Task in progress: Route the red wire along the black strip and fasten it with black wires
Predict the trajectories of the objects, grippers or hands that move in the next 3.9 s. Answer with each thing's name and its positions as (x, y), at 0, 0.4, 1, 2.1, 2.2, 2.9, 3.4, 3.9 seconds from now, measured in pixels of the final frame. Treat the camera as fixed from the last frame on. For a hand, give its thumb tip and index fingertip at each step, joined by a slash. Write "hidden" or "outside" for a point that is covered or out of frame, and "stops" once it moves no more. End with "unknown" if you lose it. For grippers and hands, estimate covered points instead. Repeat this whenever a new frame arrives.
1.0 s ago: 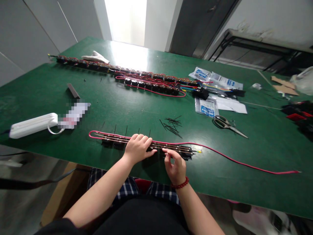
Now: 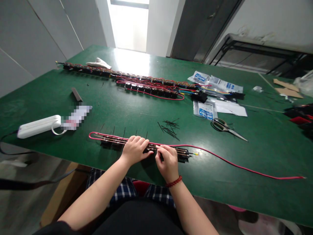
left hand: (152, 151)/(148, 143) (151, 149)/(149, 140) (153, 139)/(156, 136) (155, 139)/(158, 137) (155, 140)/(158, 140) (154, 144)/(158, 144) (154, 145)/(158, 145) (154, 143)/(160, 141)

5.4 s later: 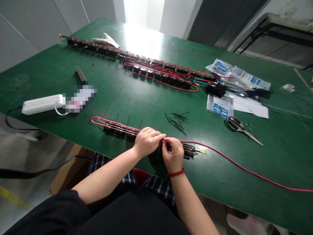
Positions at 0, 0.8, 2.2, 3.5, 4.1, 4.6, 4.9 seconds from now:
left hand: (160, 137)/(166, 136) (161, 136)/(163, 135) (160, 137)/(163, 139) (161, 137)/(163, 139) (162, 138)/(162, 139) (162, 136)/(164, 137) (164, 132)/(163, 132)

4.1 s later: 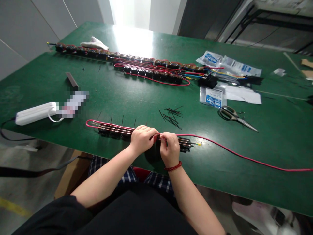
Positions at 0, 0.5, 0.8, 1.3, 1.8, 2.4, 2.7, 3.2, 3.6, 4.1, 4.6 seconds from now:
short black tie wire: (159, 134) (159, 132) (157, 130) (157, 129) (159, 130) (158, 130) (158, 130) (158, 129) (158, 126) stops
left hand: (156, 134)/(158, 135) (157, 132)/(159, 133) (159, 128)/(158, 128) (157, 125)/(159, 126) (159, 129)/(159, 130) (159, 128)/(158, 129) (157, 128)/(158, 129) (158, 129)/(158, 128) (157, 127)/(159, 121) (154, 141)/(152, 131) (155, 140)/(153, 132)

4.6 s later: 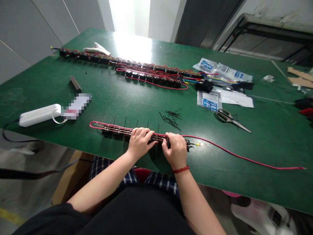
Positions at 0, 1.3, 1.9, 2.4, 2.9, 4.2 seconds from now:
long red wire: (181, 136) (175, 135) stops
short black tie wire: hidden hidden hidden hidden (167, 115) (159, 143)
left hand: (156, 141)/(154, 132) (155, 139)/(153, 130) (155, 139)/(153, 131) (155, 139)/(153, 131) (155, 139)/(154, 130) (156, 144)/(156, 144)
right hand: (164, 140)/(164, 134) (159, 141)/(165, 134) (168, 133)/(169, 130) (172, 114)/(169, 114) (170, 114)/(168, 116) (163, 143)/(164, 143)

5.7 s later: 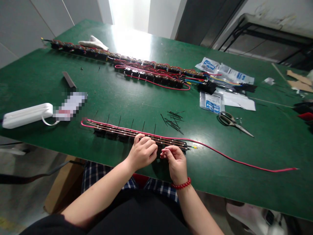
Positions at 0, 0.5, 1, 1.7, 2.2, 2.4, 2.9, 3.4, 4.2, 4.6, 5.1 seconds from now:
short black tie wire: (160, 151) (160, 151) (160, 155) (164, 150) (166, 149) (166, 149) (166, 147) (163, 146) (166, 143) (166, 143) (172, 134)
left hand: (155, 149)/(156, 150) (155, 149)/(157, 149) (156, 143)/(157, 133) (156, 143)/(156, 134) (156, 143)/(156, 134) (156, 143)/(156, 134) (156, 143)/(156, 134) (156, 143)/(156, 134) (165, 142)/(166, 142) stops
right hand: (166, 149)/(166, 148) (166, 149)/(166, 149) (169, 149)/(169, 149) (169, 154)/(170, 150) (172, 154)/(173, 149) (172, 154)/(173, 150) (169, 151)/(168, 147) (166, 149)/(164, 147) (168, 146)/(166, 145) (169, 146)/(167, 145) (175, 133)/(172, 133)

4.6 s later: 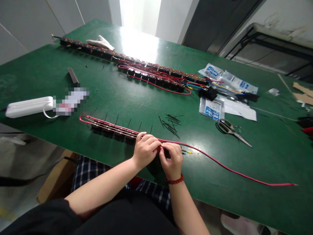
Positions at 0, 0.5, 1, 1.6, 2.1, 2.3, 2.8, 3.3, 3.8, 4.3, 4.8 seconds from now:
long red wire: (174, 142) (173, 142) (173, 143) (178, 142) stops
short black tie wire: (161, 145) (167, 136) (158, 136) (160, 137) (161, 138) (162, 139) (162, 139) (162, 138) (164, 137) stops
left hand: (159, 144)/(161, 146) (159, 144)/(162, 145) (160, 144)/(162, 144) (162, 144)/(163, 144) (161, 143)/(162, 143) (161, 143)/(162, 143) (162, 143)/(162, 144) (160, 142)/(161, 143) (161, 143)/(162, 143) (166, 150)/(161, 137) (164, 150)/(160, 140)
right hand: (163, 148)/(161, 146) (170, 135)/(168, 135) (158, 135)/(163, 140) (160, 137)/(161, 137) (164, 136)/(162, 137) (165, 136)/(163, 137) (166, 137)/(163, 137) (167, 136)/(165, 136) (168, 136)/(166, 136) (168, 132)/(167, 132) (169, 129)/(169, 128)

